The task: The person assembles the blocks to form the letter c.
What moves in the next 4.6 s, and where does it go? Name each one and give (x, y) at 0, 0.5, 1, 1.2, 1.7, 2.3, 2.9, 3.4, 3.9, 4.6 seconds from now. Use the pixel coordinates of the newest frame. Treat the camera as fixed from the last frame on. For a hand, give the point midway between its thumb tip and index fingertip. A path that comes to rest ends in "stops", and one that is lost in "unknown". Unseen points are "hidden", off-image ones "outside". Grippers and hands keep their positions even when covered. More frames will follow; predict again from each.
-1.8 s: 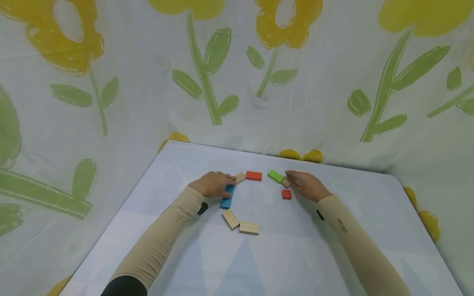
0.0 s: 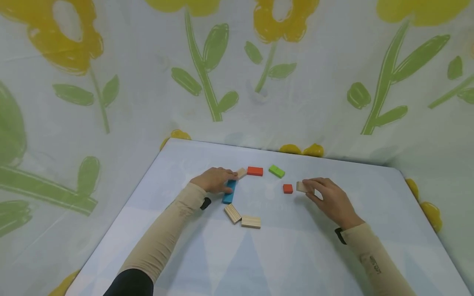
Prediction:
plain wooden rectangular block: (303, 187) (289, 194) (278, 204) (278, 206) (274, 206) (270, 211) (269, 216) stops
right hand: (305, 191) (292, 200) (281, 208) (281, 210) (276, 210) (273, 214) (270, 219) (269, 221) (268, 223) (272, 214)

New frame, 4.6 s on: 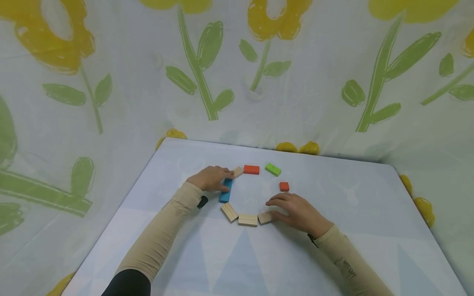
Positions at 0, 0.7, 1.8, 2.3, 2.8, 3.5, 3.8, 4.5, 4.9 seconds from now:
right hand: (269, 213) (277, 178) (270, 159) (270, 165) (270, 169) (267, 169) stops

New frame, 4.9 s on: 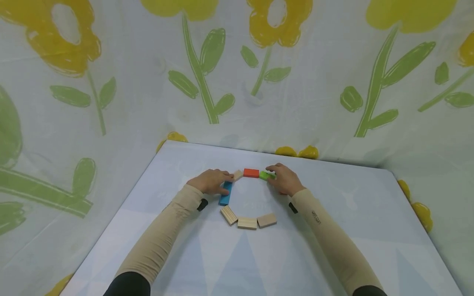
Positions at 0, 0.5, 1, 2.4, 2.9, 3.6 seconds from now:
small red cube: (283, 191) (283, 191) (283, 191) (283, 209) (281, 213) (279, 211)
right hand: (266, 175) (275, 176) (278, 188) (279, 212) (277, 216) (275, 215)

